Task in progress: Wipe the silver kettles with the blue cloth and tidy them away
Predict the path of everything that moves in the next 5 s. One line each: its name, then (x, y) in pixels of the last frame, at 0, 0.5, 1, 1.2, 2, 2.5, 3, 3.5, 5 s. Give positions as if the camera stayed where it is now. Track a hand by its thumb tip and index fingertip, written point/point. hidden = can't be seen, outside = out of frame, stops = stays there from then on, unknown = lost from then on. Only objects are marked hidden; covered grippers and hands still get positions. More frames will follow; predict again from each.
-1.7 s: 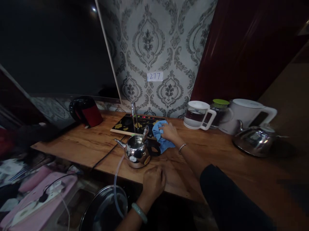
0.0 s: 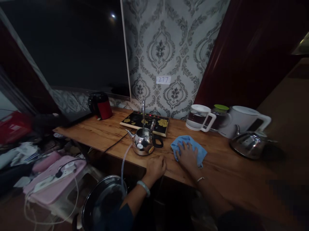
right hand: (178, 149)/(178, 143) (178, 151)/(178, 144) (178, 151)/(178, 145) (178, 150)/(178, 145) (179, 151)/(178, 146) (176, 151)/(174, 144) (179, 153)/(175, 150) (176, 157)/(173, 153) (176, 157)/(173, 154)

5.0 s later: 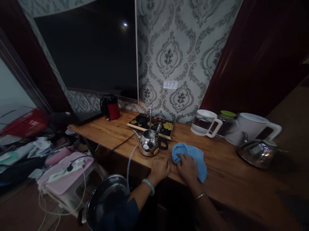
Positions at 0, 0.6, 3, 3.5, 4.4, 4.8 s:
left hand: (167, 163)/(167, 162) (167, 163)/(168, 163) (144, 115)/(146, 114) (133, 125)/(134, 124) (142, 166)/(144, 166) (156, 174)/(157, 175)
right hand: (180, 160)/(177, 157) (173, 154)/(171, 151) (168, 160)/(165, 161) (170, 156)/(167, 158) (166, 147)/(164, 146) (184, 155)/(186, 148)

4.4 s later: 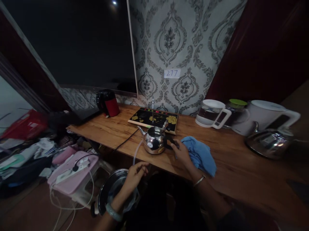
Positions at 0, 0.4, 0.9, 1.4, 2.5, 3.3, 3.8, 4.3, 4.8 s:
blue cloth: (200, 154) (192, 152) (167, 181) (148, 144) (150, 154) (174, 126) (156, 133) (137, 142) (153, 146)
silver kettle with black handle: (154, 141) (154, 141) (154, 141) (161, 143) (170, 148) stops
left hand: (148, 166)/(149, 165) (163, 174)/(164, 173) (172, 186)/(166, 165) (152, 151)/(155, 138) (156, 151)/(155, 143) (181, 121)/(182, 117) unknown
right hand: (171, 143)/(169, 142) (190, 150)/(191, 142) (172, 182)/(171, 169) (169, 148)/(169, 139) (185, 155)/(182, 150) (188, 156)/(183, 148) stops

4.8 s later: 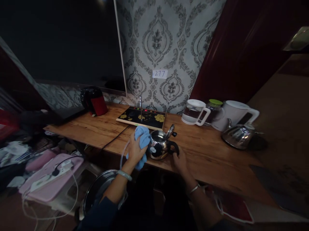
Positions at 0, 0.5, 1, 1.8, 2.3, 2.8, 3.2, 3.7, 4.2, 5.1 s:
blue cloth: (141, 144) (133, 139) (153, 151) (142, 150) (136, 162) (92, 126) (97, 130) stops
left hand: (147, 143)/(146, 135) (136, 140)/(130, 131) (159, 160)/(167, 154) (145, 144)/(144, 132) (140, 151)/(143, 146) (100, 122)/(90, 111) (139, 144)/(135, 133) (174, 142)/(176, 127) (159, 130)/(161, 125) (159, 140)/(159, 132)

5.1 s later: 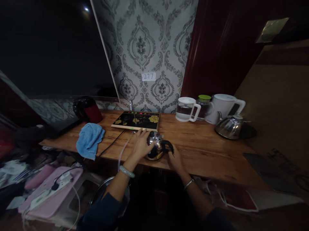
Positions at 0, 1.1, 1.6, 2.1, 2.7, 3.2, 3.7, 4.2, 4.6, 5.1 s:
silver kettle with black handle: (154, 146) (153, 144) (161, 145) (179, 142) (199, 139) (212, 134) (212, 128) (209, 124) (207, 122) (206, 120)
left hand: (153, 141)/(152, 134) (151, 151)/(141, 140) unknown
right hand: (168, 152)/(164, 145) (168, 150)/(166, 143) (177, 150)/(174, 145) (191, 149)/(191, 145) (208, 139)/(207, 143) (222, 136)/(219, 138) (220, 128)/(219, 135) (215, 124)/(215, 130) (213, 122)/(212, 127) (212, 121)/(212, 126)

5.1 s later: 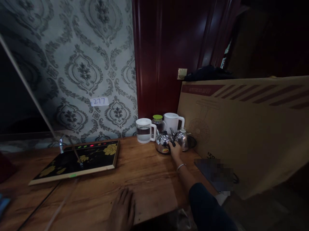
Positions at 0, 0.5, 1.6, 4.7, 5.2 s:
red and black electric kettle: (5, 167) (5, 167) (5, 167) outside outside
left hand: (130, 203)/(133, 192) (131, 202)/(133, 192) (135, 213)/(138, 208) outside outside

